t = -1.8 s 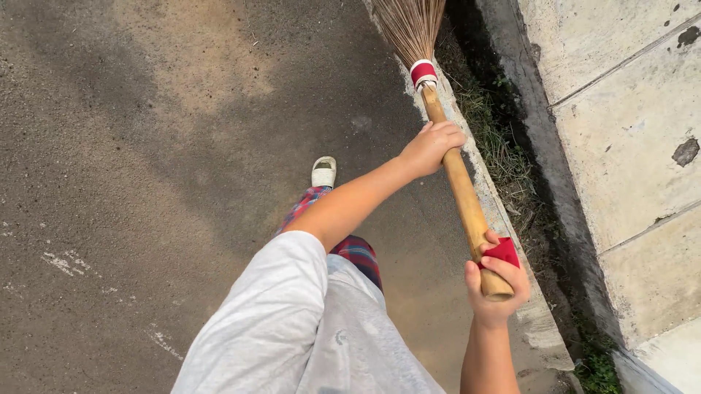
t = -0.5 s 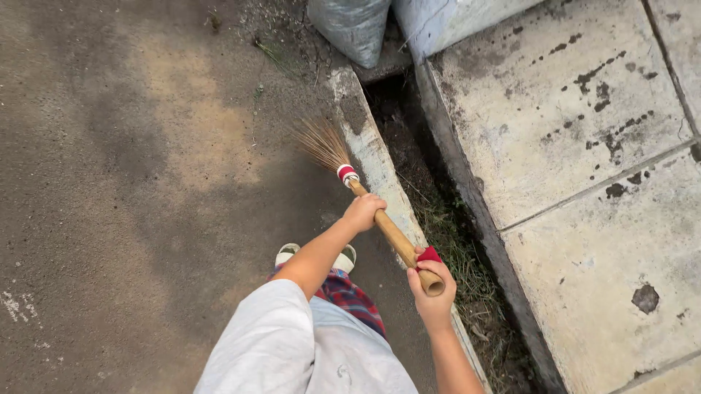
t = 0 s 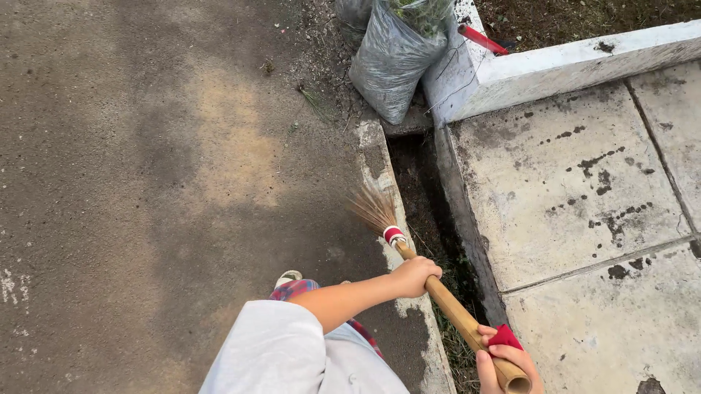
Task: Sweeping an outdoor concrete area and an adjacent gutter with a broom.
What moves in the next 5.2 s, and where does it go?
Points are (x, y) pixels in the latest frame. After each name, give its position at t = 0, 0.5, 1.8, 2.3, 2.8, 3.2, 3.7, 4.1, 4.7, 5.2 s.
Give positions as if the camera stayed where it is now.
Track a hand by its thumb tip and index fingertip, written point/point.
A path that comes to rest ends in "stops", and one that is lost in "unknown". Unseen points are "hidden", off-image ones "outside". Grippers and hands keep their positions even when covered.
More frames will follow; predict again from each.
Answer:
stick broom with bamboo handle: (405, 252) (419, 244) outside (21, 239) outside outside outside outside outside outside
left hand: (428, 287)/(435, 281) (437, 273)/(444, 265) (82, 374)/(74, 367) (95, 245)/(93, 239) (89, 174)/(79, 161) outside (11, 163)/(5, 152) outside outside outside
right hand: (481, 348)/(491, 347) (433, 346)/(444, 342) (19, 392)/(11, 383) (29, 263)/(20, 252) outside outside outside outside outside outside

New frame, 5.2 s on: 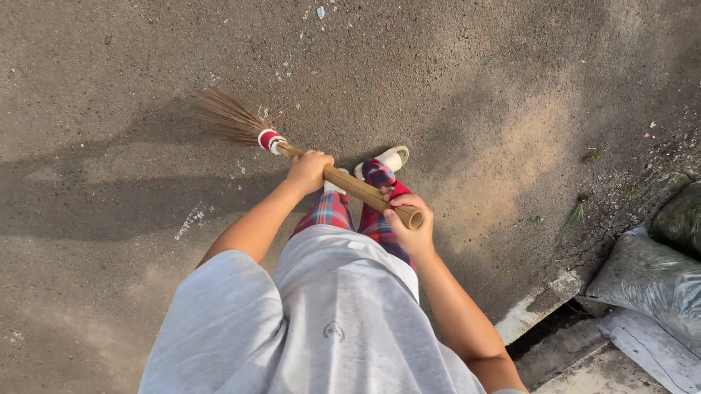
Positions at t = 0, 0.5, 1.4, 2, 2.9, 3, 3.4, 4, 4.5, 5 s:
stick broom with bamboo handle: (288, 150) (546, 55) outside (387, 44) (399, 93) (449, 103) (673, 127) (500, 148) (699, 173) (522, 151)
left hand: (328, 175)/(332, 169) (542, 115)/(554, 109) (567, 73)/(578, 71) (384, 96)/(394, 92) (391, 137)/(401, 136) (431, 144)/(442, 140) (620, 170)/(633, 173) (477, 174)/(482, 174) (638, 210)/(654, 215) (493, 177)/(500, 176)
right hand: (387, 212)/(392, 204) (573, 190)/(596, 191) (574, 148)/(595, 150) (447, 126)/(455, 125) (490, 166)/(498, 163) (503, 179)/(511, 178) (672, 253)/(683, 256) (560, 217)/(564, 217) outside (583, 225)/(590, 223)

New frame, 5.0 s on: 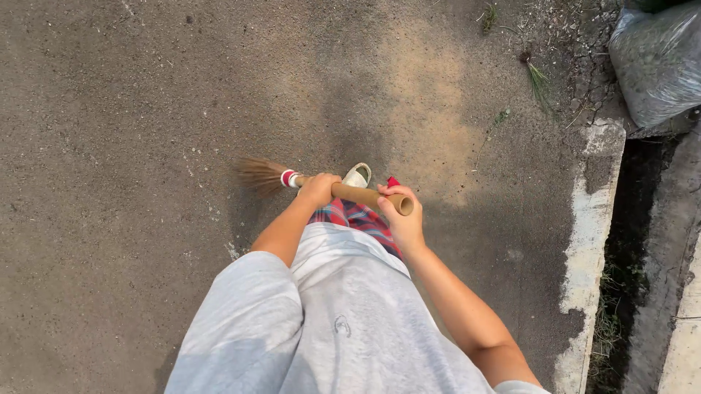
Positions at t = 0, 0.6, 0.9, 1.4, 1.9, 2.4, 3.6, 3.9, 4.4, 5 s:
stick broom with bamboo handle: (303, 181) (413, 54) (276, 155) (169, 143) (147, 33) (245, 62) outside outside (237, 27) outside
left hand: (334, 194)/(339, 187) (442, 106)/(453, 102) (329, 170)/(336, 162) (229, 142)/(235, 136) (209, 65)/(216, 61) (289, 89)/(262, 88) (332, 11)/outside outside (285, 60)/(256, 67) outside
right hand: (385, 199)/(389, 193) (496, 208)/(514, 196) (414, 188)/(419, 176) (272, 108)/(271, 96) (241, 76)/(238, 56) (300, 119)/(299, 106) (314, 44)/(321, 31) (317, 16)/(333, 3) (299, 80)/(298, 60) (487, 26)/(502, 8)

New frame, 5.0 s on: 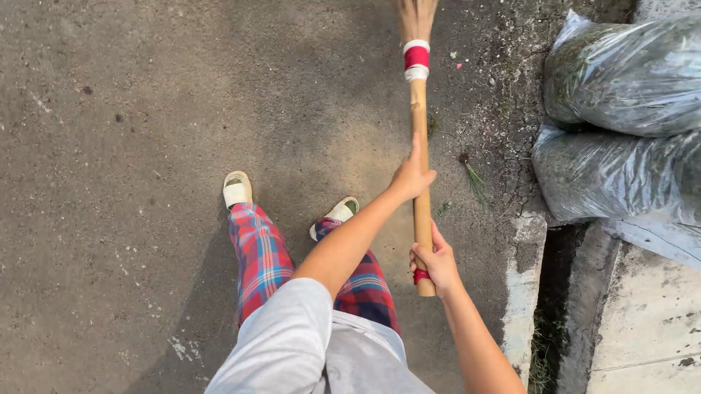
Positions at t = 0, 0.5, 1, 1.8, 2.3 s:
stick broom with bamboo handle: (418, 97) (361, 185) (466, 128) (499, 143) (435, 157)
left hand: (431, 171)/(411, 130) (391, 223)/(357, 202) (470, 210)/(484, 197) (488, 192)/(492, 193) (417, 202)/(425, 201)
right hand: (414, 246)/(428, 215) (411, 280)/(406, 250) (494, 290)/(493, 253) (497, 270)/(494, 245) (440, 273)/(430, 245)

